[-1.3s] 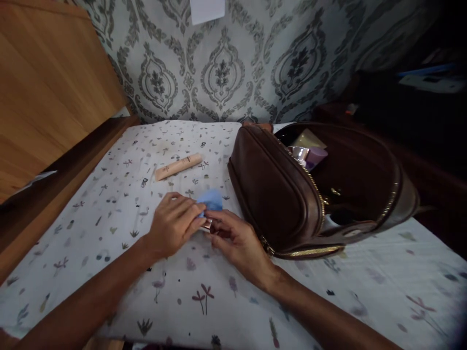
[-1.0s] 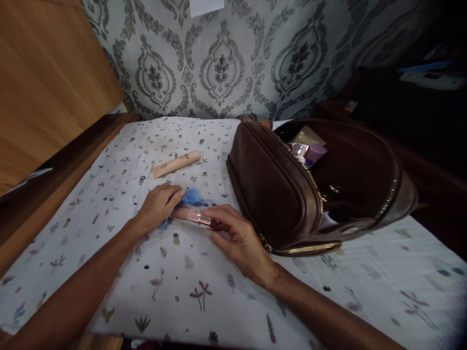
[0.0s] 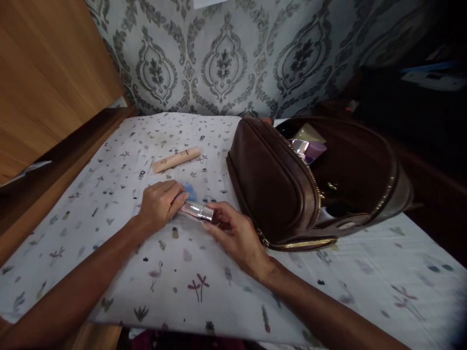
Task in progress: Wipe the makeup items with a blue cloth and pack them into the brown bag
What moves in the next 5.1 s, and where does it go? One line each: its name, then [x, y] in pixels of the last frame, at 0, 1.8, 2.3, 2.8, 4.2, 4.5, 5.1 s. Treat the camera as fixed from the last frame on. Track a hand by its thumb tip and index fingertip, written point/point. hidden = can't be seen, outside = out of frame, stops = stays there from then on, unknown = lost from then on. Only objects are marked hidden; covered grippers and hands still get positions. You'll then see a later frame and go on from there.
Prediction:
blue cloth: [188, 192] [189, 197] [207, 185] [283, 113] [288, 145] [280, 157] [265, 180]
shiny rose-gold tube: [196, 210] [191, 218] [201, 218] [430, 197] [312, 161] [309, 163] [299, 159]
left hand: [185, 191]/[183, 198] [177, 198]/[181, 195] [193, 186]/[201, 190] [315, 94]/[289, 100] [290, 138]/[306, 142] [292, 136]/[301, 143] [296, 136]/[305, 140]
right hand: [205, 224]/[203, 211] [197, 240]/[203, 218] [204, 243]/[206, 213] outside [316, 192]/[305, 173] [316, 191]/[300, 178] [300, 178]/[294, 171]

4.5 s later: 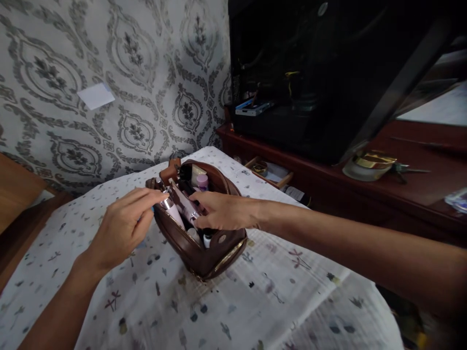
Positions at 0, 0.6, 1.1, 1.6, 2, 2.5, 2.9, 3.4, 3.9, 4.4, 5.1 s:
blue cloth: [149, 220] [145, 243] [143, 229] [141, 217] [140, 209] [148, 217] [119, 227] [115, 295] [137, 276] [106, 321] [75, 341]
shiny rose-gold tube: [185, 204] [183, 202] [185, 203] [189, 204] [194, 207] [195, 207] [196, 210] [197, 214] stops
beige makeup tube: [108, 239] [108, 239] [108, 239] [108, 239] [108, 239] [108, 239] [110, 237] [121, 291] [88, 316] [96, 312] [87, 314]
left hand: [148, 205]/[166, 199] [152, 203]/[170, 196] [155, 202]/[172, 193] [155, 204]/[176, 191] [138, 204]/[146, 183] [141, 218]/[147, 196] [126, 230]/[121, 223] [122, 304]/[127, 277] [134, 288]/[138, 267] [108, 279]/[117, 279] [85, 277]/[84, 302]
right hand: [195, 223]/[186, 217] [187, 216]/[188, 208] [192, 203]/[191, 211] [191, 194]/[187, 197] [190, 195]/[185, 193] [188, 193]/[183, 190] [142, 260]/[120, 255] [125, 282]/[127, 276] [115, 299]/[131, 278] [117, 297]/[134, 272] [114, 294]/[133, 275]

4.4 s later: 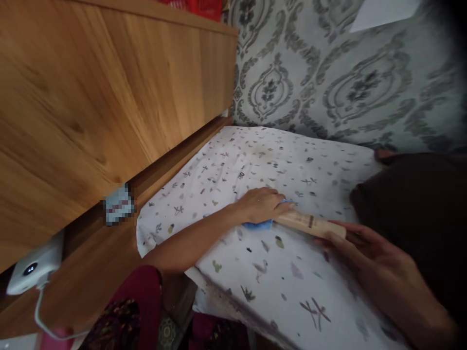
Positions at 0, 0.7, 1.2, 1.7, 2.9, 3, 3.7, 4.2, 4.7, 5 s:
blue cloth: [259, 225] [253, 218] [336, 212] [266, 228] [288, 243] [282, 239] [292, 231] [285, 240] [253, 223] [274, 226]
beige makeup tube: [305, 224] [345, 222] [381, 232] [383, 236] [352, 233] [342, 230] [324, 239] [322, 245] [306, 234] [329, 232]
left hand: [293, 205]/[279, 208] [284, 187]/[264, 201] [336, 213]/[330, 210] [294, 197]/[277, 207] [321, 227]/[300, 224] [307, 219]/[291, 220] [311, 200]/[299, 200] [302, 256]/[289, 228] [270, 223]/[251, 215] [295, 222]/[275, 212]
right hand: [326, 232]/[326, 225] [348, 232]/[335, 227] [353, 241]/[343, 229] [348, 240]/[340, 229] [328, 244]/[331, 232] [326, 244]/[328, 231] [311, 254]/[318, 250] [307, 258]/[311, 247] [310, 257]/[313, 248] [325, 253]/[324, 246]

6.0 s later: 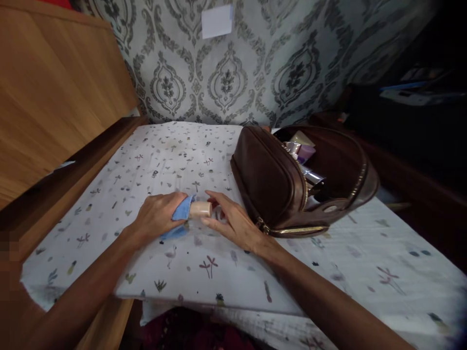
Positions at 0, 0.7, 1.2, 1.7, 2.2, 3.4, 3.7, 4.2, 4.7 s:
blue cloth: [180, 213] [180, 213] [178, 212] [182, 213] [183, 213] [178, 212] [171, 231] [186, 225] [232, 225]
beige makeup tube: [195, 209] [195, 212] [193, 209] [195, 211] [196, 211] [197, 207] [212, 201] [255, 212] [326, 224]
left hand: [182, 211]/[184, 202] [183, 211]/[184, 202] [182, 209]/[183, 199] [183, 210]/[185, 202] [187, 211]/[185, 202] [187, 211]/[183, 200] [191, 216]/[179, 215] [193, 191]/[186, 203] [230, 221]/[236, 200]
right hand: [201, 220]/[204, 192] [211, 215]/[204, 188] [217, 204]/[208, 192] [206, 212]/[203, 195] [202, 217]/[199, 198] [207, 208]/[207, 200] [226, 188]/[225, 186] [257, 211]/[270, 187] [312, 227]/[314, 213]

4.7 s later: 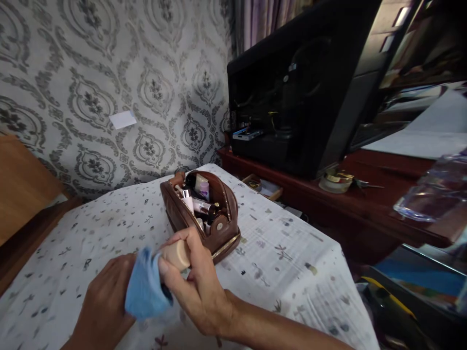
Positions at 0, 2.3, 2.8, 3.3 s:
beige makeup tube: [172, 257] [218, 241] [214, 259] [204, 263]
right hand: [157, 267]/[168, 251] [220, 237]/[202, 231] [220, 267]/[223, 239] [220, 268]/[219, 246]

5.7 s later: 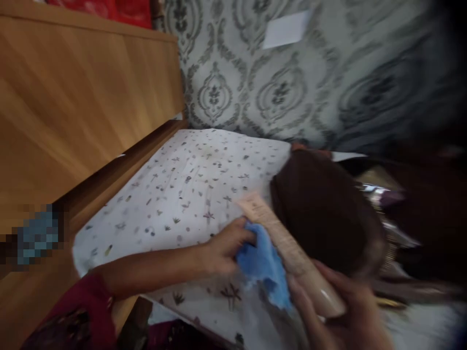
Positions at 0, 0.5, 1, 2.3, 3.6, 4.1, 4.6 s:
blue cloth: [263, 262] [231, 201] [228, 206] [374, 241] stops
beige makeup tube: [290, 253] [317, 293] outside outside [459, 223] stops
brown leather makeup bag: [369, 224] [369, 224] [369, 224] [369, 224] hidden [379, 245] [392, 248]
left hand: [262, 248]/[269, 234] [228, 190]/[233, 186] [218, 211]/[232, 187] [453, 258]/[413, 263] unknown
right hand: [296, 285]/[311, 269] [383, 341]/[338, 312] unknown

